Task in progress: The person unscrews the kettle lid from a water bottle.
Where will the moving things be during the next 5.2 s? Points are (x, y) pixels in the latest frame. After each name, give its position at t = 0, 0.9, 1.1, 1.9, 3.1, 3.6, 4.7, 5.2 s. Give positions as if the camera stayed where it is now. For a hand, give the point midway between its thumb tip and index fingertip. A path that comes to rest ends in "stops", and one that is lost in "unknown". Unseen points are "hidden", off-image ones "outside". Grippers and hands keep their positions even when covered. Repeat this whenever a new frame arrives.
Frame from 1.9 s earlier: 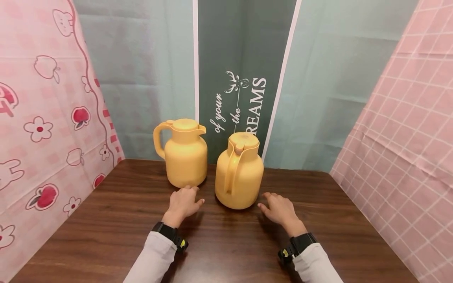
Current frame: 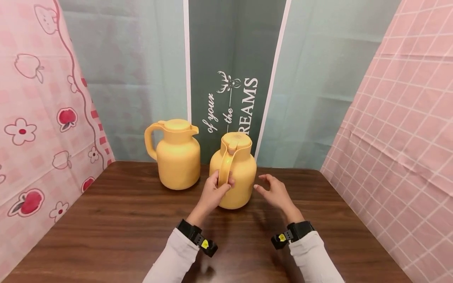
yellow thermos kettle: (234, 174) (234, 175) (234, 177) (233, 188) (234, 198) stops
yellow and white kettle lid: (236, 141) (236, 142) (237, 144) (237, 151) (239, 161) stops
left hand: (235, 182) (229, 179) (227, 180) (217, 191) (211, 201) stops
right hand: (263, 183) (265, 176) (266, 177) (266, 186) (271, 187) (266, 171) (229, 156) (226, 159)

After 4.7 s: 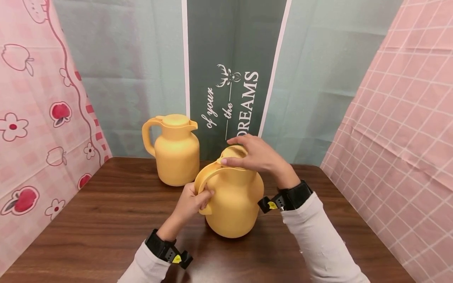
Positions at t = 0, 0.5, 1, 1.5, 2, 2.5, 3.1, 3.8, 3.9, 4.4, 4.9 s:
right hand: (230, 153) (226, 156) (225, 155) (226, 155) (226, 159) (234, 164) (264, 165) (258, 147) (256, 147) (253, 146) (242, 142)

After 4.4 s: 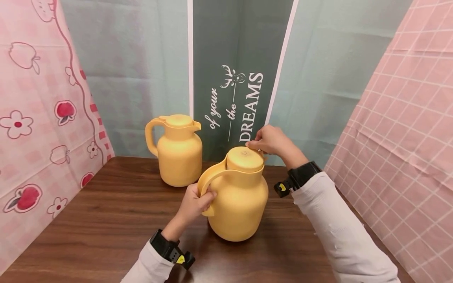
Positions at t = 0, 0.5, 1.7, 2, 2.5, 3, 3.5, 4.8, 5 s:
right hand: (256, 148) (245, 144) (226, 160) (231, 167) (234, 175) (244, 175) (256, 176) (276, 160) (274, 157)

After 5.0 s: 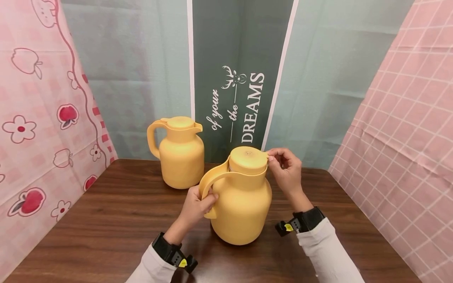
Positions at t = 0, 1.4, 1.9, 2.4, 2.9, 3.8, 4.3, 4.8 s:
yellow and white kettle lid: (248, 159) (248, 159) (246, 159) (246, 160) (245, 159) (248, 155) (268, 151) (288, 161)
right hand: (276, 158) (273, 160) (270, 158) (253, 156) (239, 162) (243, 156) (265, 149) (282, 159)

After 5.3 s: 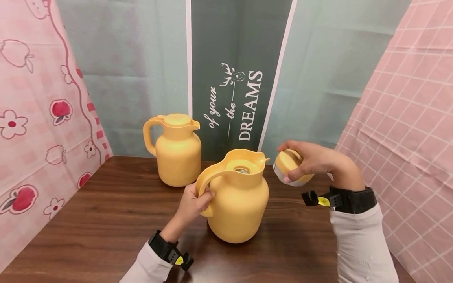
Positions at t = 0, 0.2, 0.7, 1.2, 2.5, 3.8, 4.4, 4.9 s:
yellow and white kettle lid: (292, 167) (292, 172) (290, 186) (287, 196) (286, 197) (278, 214) (275, 221) (274, 221)
right hand: (287, 167) (288, 172) (286, 186) (284, 198) (288, 197) (287, 217) (284, 225) (282, 226)

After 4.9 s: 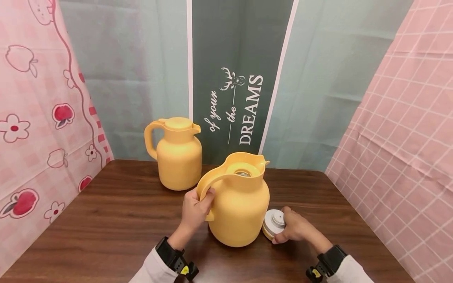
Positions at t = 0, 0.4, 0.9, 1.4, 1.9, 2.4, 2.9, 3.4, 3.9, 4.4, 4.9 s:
yellow thermos kettle: (238, 202) (241, 196) (244, 185) (243, 178) (243, 169) (242, 163) (242, 159) stops
yellow and white kettle lid: (275, 225) (273, 217) (272, 208) (270, 199) (270, 191) (269, 187) (268, 183) stops
left hand: (217, 196) (224, 189) (229, 181) (232, 174) (236, 169) (244, 167) (252, 165) (253, 164) (252, 164) (251, 166) (245, 179)
right hand: (283, 230) (283, 222) (281, 212) (278, 204) (277, 198) (277, 192) (279, 188) (278, 189) (279, 189) (279, 190) (269, 195)

